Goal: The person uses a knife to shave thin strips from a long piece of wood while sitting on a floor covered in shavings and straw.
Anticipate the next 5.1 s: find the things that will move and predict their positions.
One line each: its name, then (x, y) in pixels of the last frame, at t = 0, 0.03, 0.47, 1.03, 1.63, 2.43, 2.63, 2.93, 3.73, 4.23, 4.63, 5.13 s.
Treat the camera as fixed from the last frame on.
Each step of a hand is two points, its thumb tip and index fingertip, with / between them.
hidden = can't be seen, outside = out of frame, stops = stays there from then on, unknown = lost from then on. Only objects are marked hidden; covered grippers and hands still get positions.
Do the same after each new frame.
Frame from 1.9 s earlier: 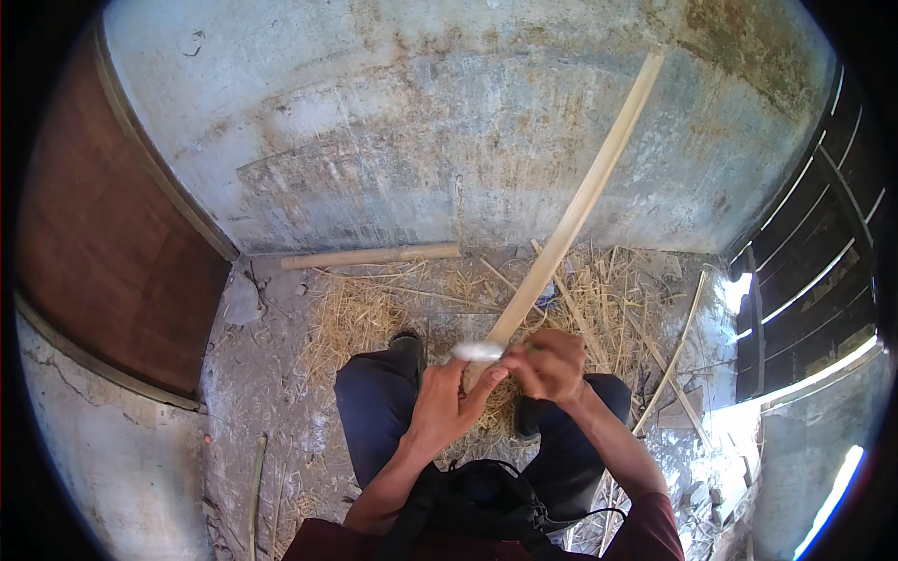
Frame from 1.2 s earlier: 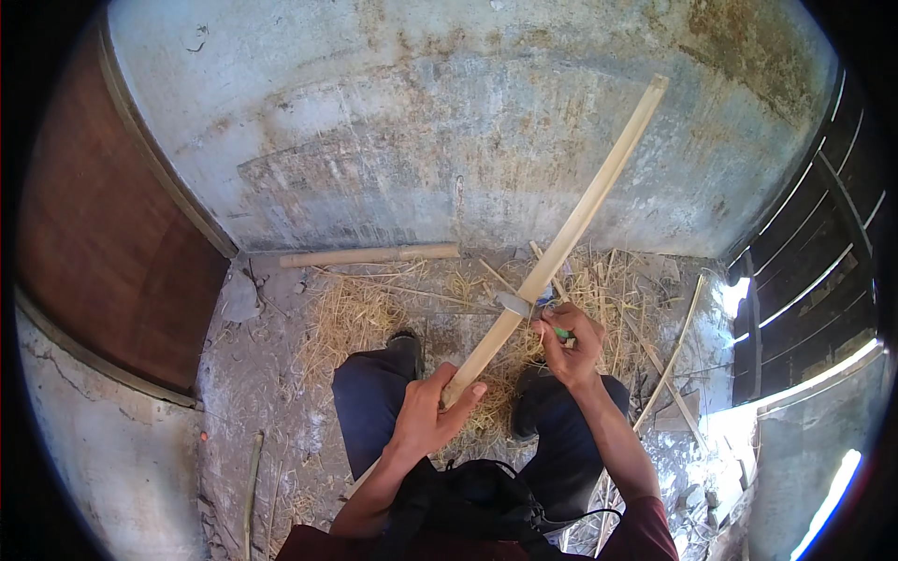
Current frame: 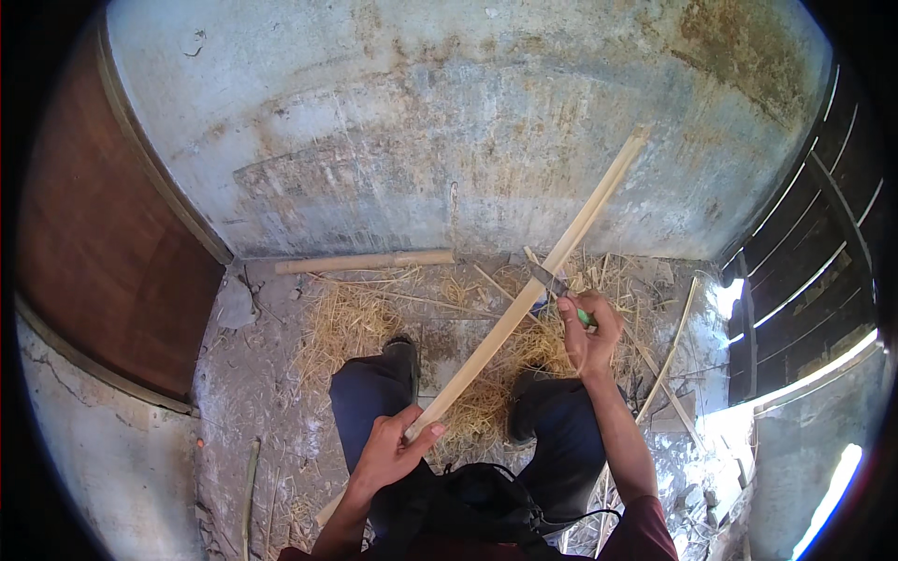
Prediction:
knife with green handle: (561, 292) (561, 291) (542, 307) (585, 263) (616, 228) (583, 295) (532, 322) (498, 355) (488, 382) stops
long flat bamboo slat: (511, 320) (510, 319) (504, 334) (488, 345) (476, 352) (456, 299) (487, 280) (528, 275) (541, 278) (547, 279) stops
left hand: (440, 427)/(422, 433) (441, 427)/(422, 432) (439, 431)/(418, 440) (422, 439)/(404, 447) (404, 447)/(385, 455) (411, 412)/(398, 410) (444, 397)/(426, 389) (480, 396)/(455, 373) (491, 392)/(478, 361) (489, 394)/(484, 366) stops
right hand: (559, 300)/(573, 306) (558, 300)/(572, 306) (545, 314)/(559, 318) (585, 271)/(596, 279) (617, 235)/(623, 247) (577, 289)/(588, 279) (533, 337)/(549, 309) (497, 369)/(518, 333) (486, 393)/(500, 376) (488, 397)/(502, 386) stops

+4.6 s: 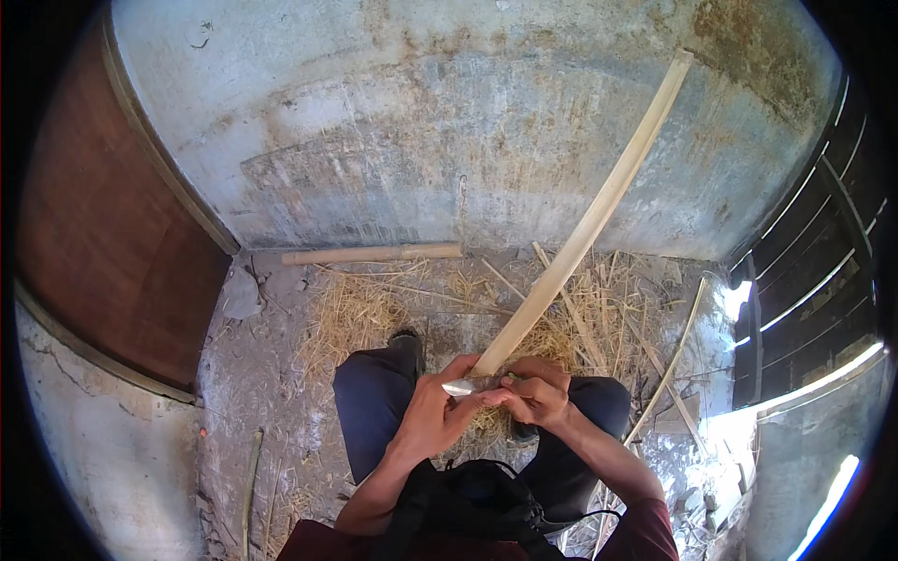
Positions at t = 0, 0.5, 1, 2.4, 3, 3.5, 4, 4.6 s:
knife with green handle: (491, 383) (490, 379) (485, 376) (478, 375) (476, 369) (529, 322) (525, 333) (534, 327)
long flat bamboo slat: (556, 275) (556, 275) (551, 277) (539, 275) (532, 277) (529, 285) (528, 290) (525, 310)
left hand: (492, 393)/(487, 367) (492, 390)/(491, 367) (489, 387)/(487, 375) (478, 381)/(476, 385) (485, 390)/(478, 380) (485, 400)/(466, 394) (473, 404)/(454, 399) (455, 425)/(441, 421)
right hand: (490, 396)/(505, 385) (486, 394)/(505, 383) (487, 393)/(504, 381) (481, 389)/(499, 379) (485, 382)/(500, 377) (521, 337)/(540, 341) (519, 344)/(540, 347) (529, 336)/(553, 342)

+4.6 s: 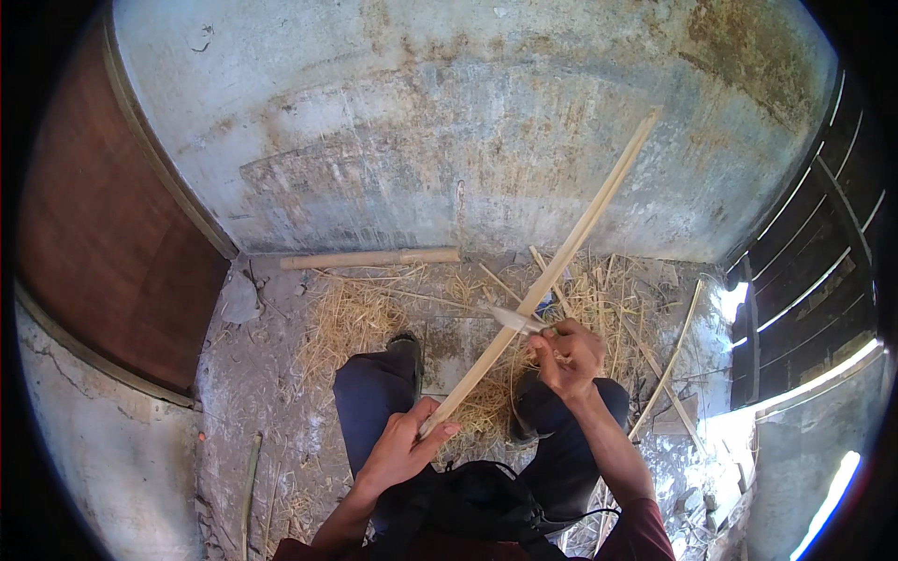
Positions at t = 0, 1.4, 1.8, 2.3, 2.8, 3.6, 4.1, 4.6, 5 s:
knife with green handle: (533, 328) (633, 249) (657, 222) (646, 228) (629, 244) (644, 295) (623, 329) (632, 374) (673, 443)
long flat bamboo slat: (523, 311) (500, 362) (490, 370) (482, 371) (472, 382) (422, 364) (472, 361) (544, 343) (670, 400)
left hand: (455, 426)/(442, 422) (416, 458)/(403, 450) (411, 456)/(399, 451) (411, 449)/(398, 444) (406, 453)/(393, 448) (371, 436)/(353, 433) (448, 383)/(427, 363) (526, 355)/(534, 325) (449, 338)/(447, 319)
right hand: (528, 337)/(552, 343) (629, 253)/(639, 271) (656, 225)/(663, 245) (650, 230)/(655, 251) (634, 248)/(642, 263) (641, 302)/(644, 312) (607, 326)/(612, 303) (611, 385)/(615, 377) (668, 430)/(666, 433)

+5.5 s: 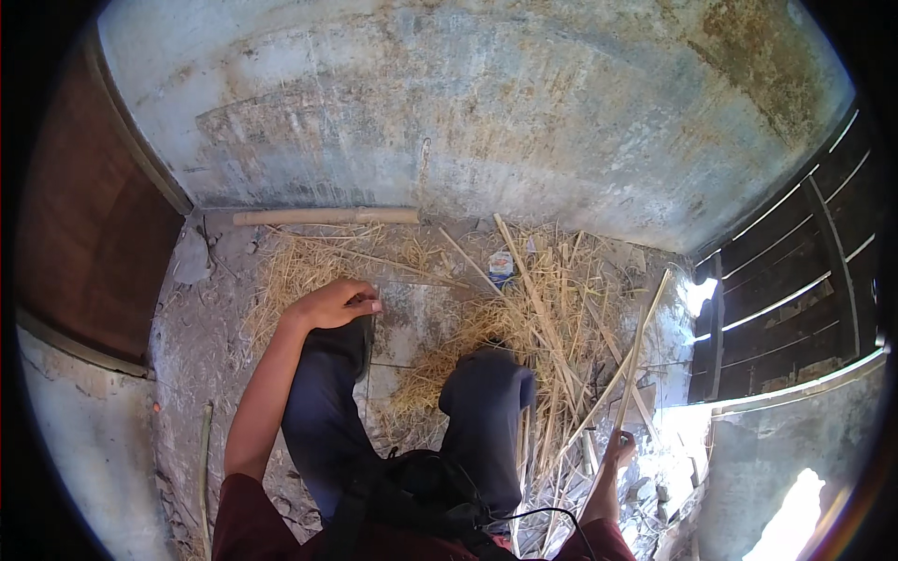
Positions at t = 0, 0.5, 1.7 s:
knife with green handle: (622, 436) (597, 387) (578, 375)
right hand: (621, 432)/(624, 436) (584, 400)/(589, 394) (570, 394)/(581, 380)

